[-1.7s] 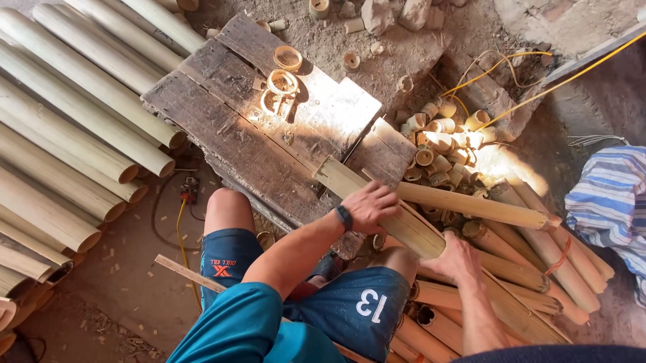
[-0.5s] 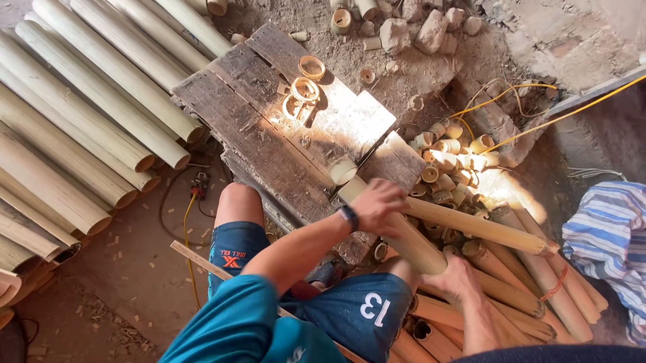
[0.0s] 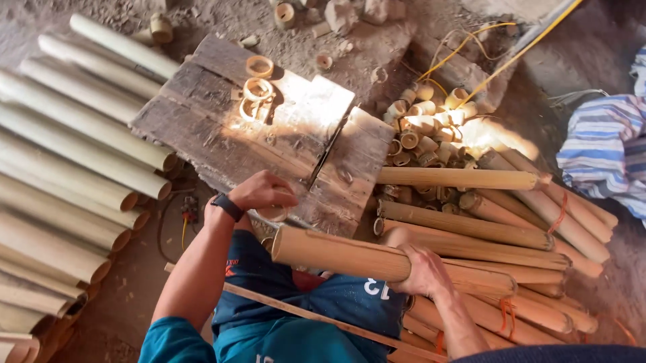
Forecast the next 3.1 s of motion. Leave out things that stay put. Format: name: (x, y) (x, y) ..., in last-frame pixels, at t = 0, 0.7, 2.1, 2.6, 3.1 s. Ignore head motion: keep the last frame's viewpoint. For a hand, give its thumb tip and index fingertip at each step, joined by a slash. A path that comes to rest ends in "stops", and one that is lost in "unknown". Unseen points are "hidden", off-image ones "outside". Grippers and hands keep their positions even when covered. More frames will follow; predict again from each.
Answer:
bamboo tube: (384, 263) (378, 255) (366, 242) (426, 203) (363, 203)
left hand: (293, 203)/(292, 196) (306, 205)/(288, 179) (319, 217)/(313, 216) (422, 228)/(413, 173) (388, 202)/(378, 198)
right hand: (392, 285)/(396, 247) (404, 243)/(398, 236) unknown

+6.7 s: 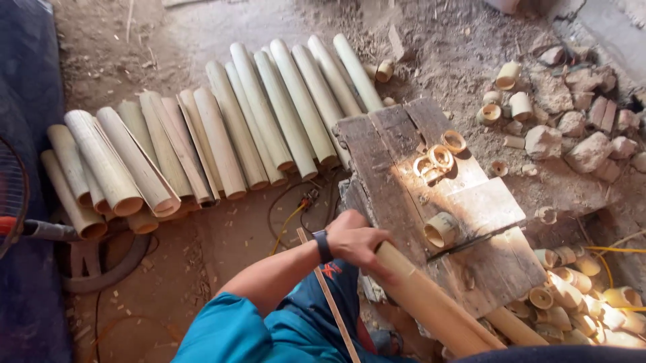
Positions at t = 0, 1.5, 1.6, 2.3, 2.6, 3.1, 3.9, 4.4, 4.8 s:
short bamboo offcut cylinder: (441, 229) (441, 229) (441, 229) (578, 291) hidden hidden hidden hidden hidden
left hand: (387, 282)/(390, 252) (357, 175)/(368, 158) (389, 196)/(415, 178) (490, 306)/(519, 293) (434, 358)/(442, 359) outside outside/(463, 358) (436, 331)/(452, 311) (370, 263)/(378, 253)
right hand: (524, 345)/(543, 326) outside outside outside outside outside outside outside outside/(438, 358)

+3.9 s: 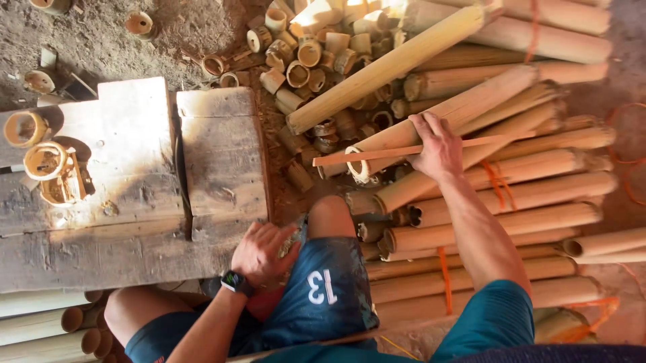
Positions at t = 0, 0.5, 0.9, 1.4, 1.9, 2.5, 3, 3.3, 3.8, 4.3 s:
bamboo tube: (444, 119) (323, 235) (289, 273) (289, 275) (310, 248) (341, 201) (338, 194) (337, 184) stops
short thin bamboo measuring stick: (424, 148) (341, 241) (289, 265) (292, 269) (297, 252) (325, 208) (314, 200) hidden hidden hidden
left hand: (296, 243)/(294, 225) (221, 293)/(203, 264) (149, 326)/(142, 309) (138, 314)/(139, 296) (129, 280)/(144, 256) (255, 234)/(240, 211) (259, 234)/(237, 200) (259, 218)/(239, 183) (252, 225)/(230, 188) (254, 223)/(227, 188)
right hand: (410, 154)/(409, 119) (330, 258)/(339, 224) (286, 281)/(277, 267) (268, 299)/(262, 279) (316, 261)/(306, 230) (326, 228)/(320, 186) (324, 223)/(320, 180) (325, 224)/(333, 175) (326, 221)/(339, 168) (327, 211)/(341, 158)

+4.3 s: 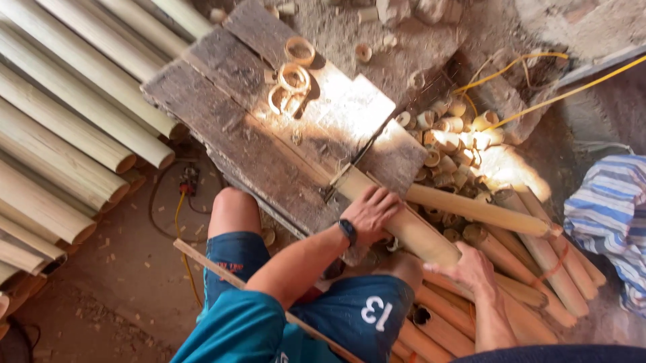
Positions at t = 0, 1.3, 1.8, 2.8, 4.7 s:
bamboo tube: (436, 252) (426, 272) (413, 283) (431, 302) (387, 254)
short thin bamboo measuring stick: hidden (431, 259) (431, 270) (431, 305) (389, 254)
left hand: (389, 234)/(403, 200) (367, 191)/(356, 170) (377, 143)/(388, 121) (357, 255)/(353, 239) (401, 275)/(398, 242)
right hand: (427, 269)/(455, 244) (428, 262)/(442, 270) (424, 300)/(424, 274) (429, 305)/(436, 285) (430, 312)/(449, 270)

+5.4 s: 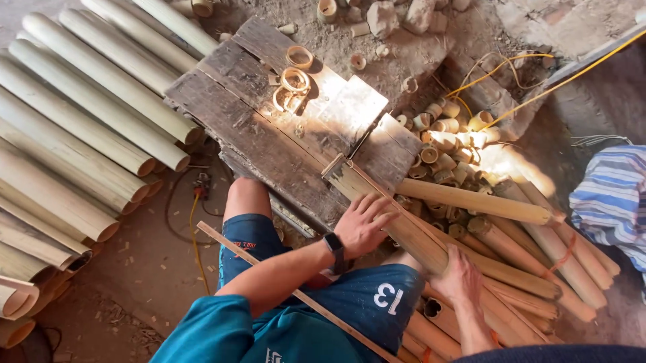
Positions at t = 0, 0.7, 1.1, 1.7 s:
bamboo tube: (436, 257) (434, 248) (432, 240) (439, 239)
short thin bamboo measuring stick: (439, 247) (448, 245) (456, 245) (461, 243)
left hand: (383, 234)/(399, 210) (379, 231)/(398, 194) (380, 220)/(393, 183) (380, 216)/(392, 184)
right hand: (427, 276)/(449, 243) (435, 276)/(453, 241) (432, 267)/(453, 240) (430, 261)/(456, 240)

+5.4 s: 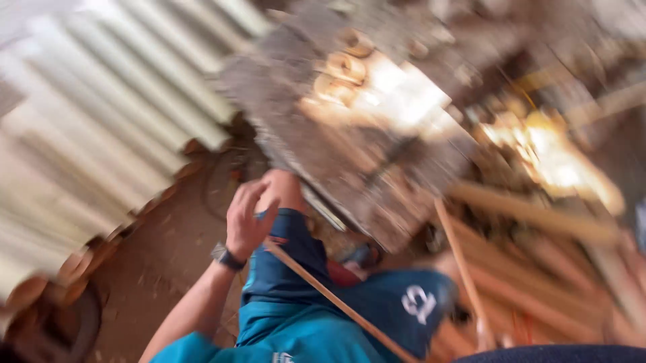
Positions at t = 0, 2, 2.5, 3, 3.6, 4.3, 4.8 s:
bamboo tube: hidden (573, 288) (555, 297) (595, 312) (509, 320) (441, 295) (438, 289)
short thin bamboo measuring stick: (469, 287) (504, 306) (487, 273) (543, 280) outside (424, 285) (418, 270)
right hand: (483, 328)/(495, 342) (491, 299)/(498, 287) (481, 265)/(487, 255) (529, 295)/(555, 283) outside (438, 303)/(444, 291) (426, 283)/(430, 274)

